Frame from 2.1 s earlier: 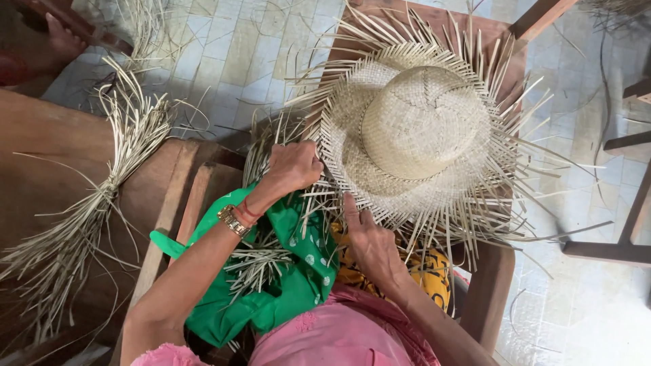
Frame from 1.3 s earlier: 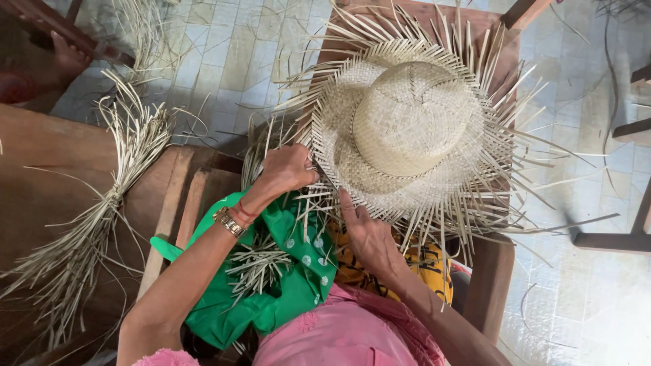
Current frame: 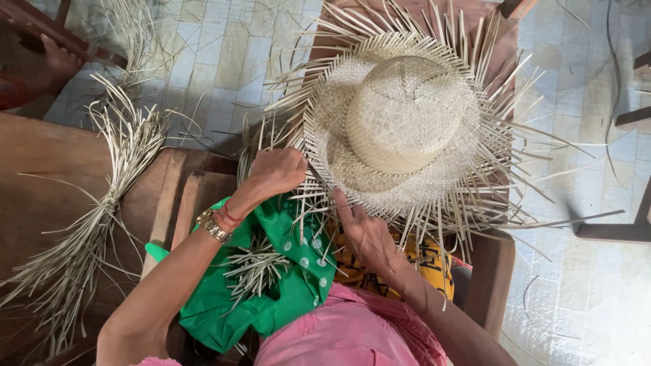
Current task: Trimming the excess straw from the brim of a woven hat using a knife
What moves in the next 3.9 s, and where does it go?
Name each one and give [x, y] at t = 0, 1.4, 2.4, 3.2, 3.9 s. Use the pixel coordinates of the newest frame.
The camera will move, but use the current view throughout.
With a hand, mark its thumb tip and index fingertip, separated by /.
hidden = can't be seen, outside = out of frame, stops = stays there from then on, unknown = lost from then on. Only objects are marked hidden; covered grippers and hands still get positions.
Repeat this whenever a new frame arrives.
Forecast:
knife with purple handle: [328, 185] [330, 190] [372, 192] [339, 188] [338, 196]
left hand: [303, 157]/[296, 172] [288, 242]/[291, 224] [334, 211]/[314, 207] [326, 189]/[306, 191] [323, 182]/[305, 190]
right hand: [357, 227]/[337, 190] [354, 221]/[340, 192] [404, 228]/[396, 200] [366, 219]/[350, 195] [368, 226]/[348, 200]

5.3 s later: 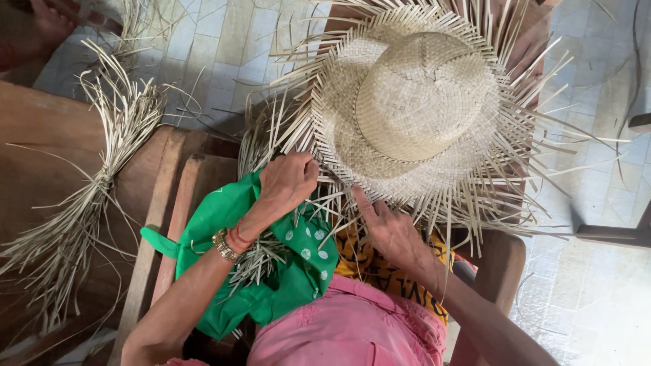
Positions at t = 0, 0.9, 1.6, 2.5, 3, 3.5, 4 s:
woven straw hat: [407, 107] [409, 106] [404, 105] [399, 112] [398, 112] [404, 118] [415, 126]
knife with purple handle: [344, 183] [344, 182] [345, 180] [418, 173] [471, 156] [452, 183] [396, 207]
left hand: [311, 161]/[303, 180] [316, 172]/[300, 186] [352, 245]/[350, 258] [360, 199]/[335, 208] [361, 194]/[348, 206] [349, 200]/[350, 208] [351, 178]/[323, 188]
right hand: [377, 216]/[355, 188] [377, 217]/[355, 186] [368, 217]/[351, 187] [430, 218]/[427, 196] [463, 200]/[463, 189] [446, 224]/[440, 226] [402, 246]/[399, 245]

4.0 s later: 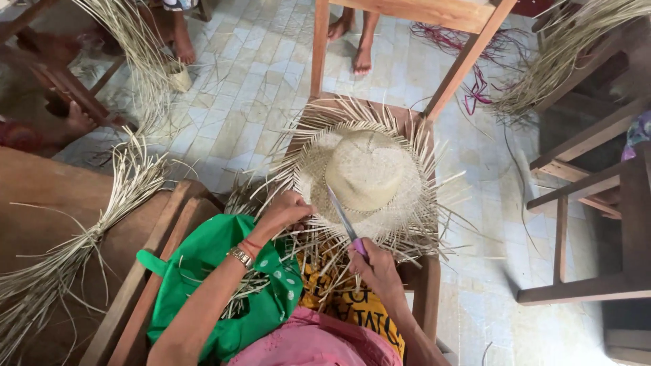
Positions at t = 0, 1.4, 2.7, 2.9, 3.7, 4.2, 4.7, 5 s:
woven straw hat: [359, 180] [351, 177] [352, 177] [352, 177] [349, 178] stops
knife with purple handle: [346, 224] [311, 224] [310, 228] [308, 228] [306, 229] [302, 226] [307, 223] [304, 221]
left hand: [315, 209]/[295, 212] [297, 220]/[288, 223] [291, 210]/[282, 219] [288, 209]/[281, 220] [289, 210]/[282, 223] [286, 216]/[278, 223] [285, 209]/[286, 214] [285, 211]/[286, 213]
right hand: [352, 253]/[350, 253] [332, 257]/[325, 232] [331, 261]/[319, 234] [330, 262]/[319, 236] [323, 254]/[317, 232] [320, 253]/[312, 230] [327, 250]/[321, 225] [322, 248]/[317, 226]

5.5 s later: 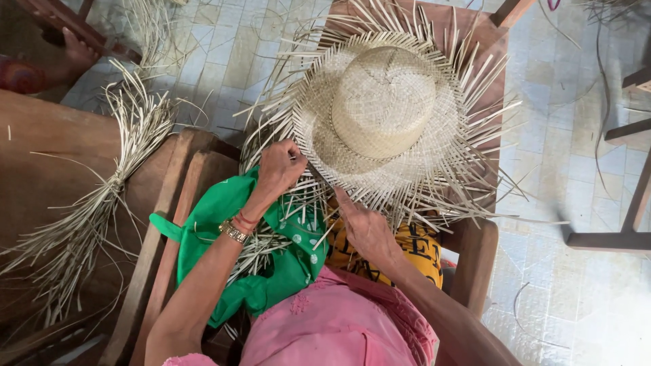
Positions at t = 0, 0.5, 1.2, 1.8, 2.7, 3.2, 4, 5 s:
woven straw hat: [378, 116] [374, 115] [372, 113] [371, 113] [366, 115] [363, 116] [360, 116] [403, 81]
knife with purple handle: [325, 182] [323, 181] [321, 182] [321, 184] [323, 185] [337, 175] [365, 155] [454, 102]
bunch of straw trimmings: hidden hidden hidden hidden [314, 175] [329, 190] hidden hidden
left hand: [296, 157]/[298, 162] [296, 161]/[296, 164] [295, 165]/[293, 170] [297, 167]/[292, 172] [309, 173]/[304, 183] [329, 192]/[317, 201] [312, 154]/[303, 138] [349, 101]/[348, 89]
right hand: [344, 212]/[337, 188] [346, 213]/[337, 188] [348, 214]/[335, 188] [349, 216]/[334, 190] [342, 213]/[333, 190] [343, 213]/[331, 192] [383, 193]/[380, 178] [453, 126]/[450, 115]

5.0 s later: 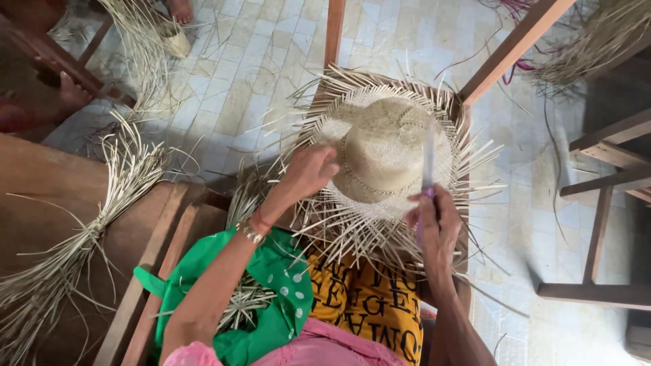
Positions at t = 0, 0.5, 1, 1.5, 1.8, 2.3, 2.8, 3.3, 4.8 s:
knife with purple handle: [428, 175] [361, 203] [352, 210] [340, 212] [336, 214] [331, 216] [331, 215] [329, 211] [330, 206]
left hand: [338, 164]/[336, 153] [321, 206]/[316, 184] [314, 204]/[310, 201] [313, 208]/[305, 210] [312, 204]/[304, 205] [311, 201]/[306, 197] [309, 188]/[302, 188] [307, 190]/[306, 197] [307, 192]/[304, 201]
right hand: [428, 196]/[425, 185] [375, 229]/[373, 217] [368, 238]/[365, 216] [358, 240]/[352, 215] [361, 247]/[347, 222] [357, 248]/[343, 222] [354, 249]/[343, 223] [358, 246]/[343, 219] [351, 226]/[350, 225]

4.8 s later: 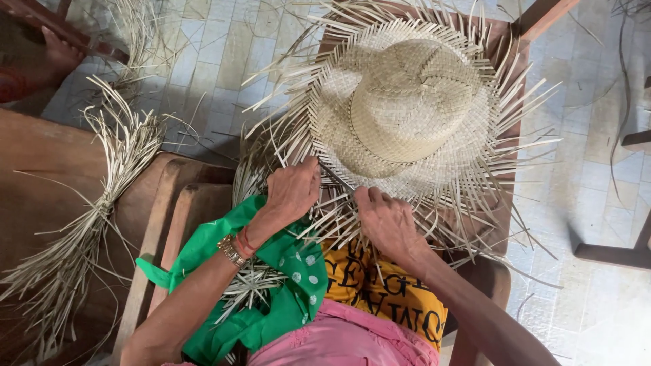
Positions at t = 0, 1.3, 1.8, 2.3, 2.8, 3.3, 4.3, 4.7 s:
knife with purple handle: [344, 185] [341, 184] [338, 182] [337, 184] [340, 182] [343, 181] [370, 194] [367, 202]
bunch of straw trimmings: hidden hidden hidden hidden [341, 173] [262, 286] hidden hidden
left hand: [316, 167]/[313, 177] [317, 169]/[315, 172] [317, 170]/[310, 186] [321, 174]/[306, 192] [337, 180]/[331, 186] [259, 283]/[252, 279] [342, 208]/[334, 208] [351, 202]/[344, 212]
right hand: [368, 208]/[367, 207] [370, 205]/[364, 206] [364, 206]/[362, 203] [363, 204]/[361, 201] [361, 208]/[359, 203] [359, 197]/[364, 196] [405, 215]/[404, 221] [398, 224]/[397, 211]

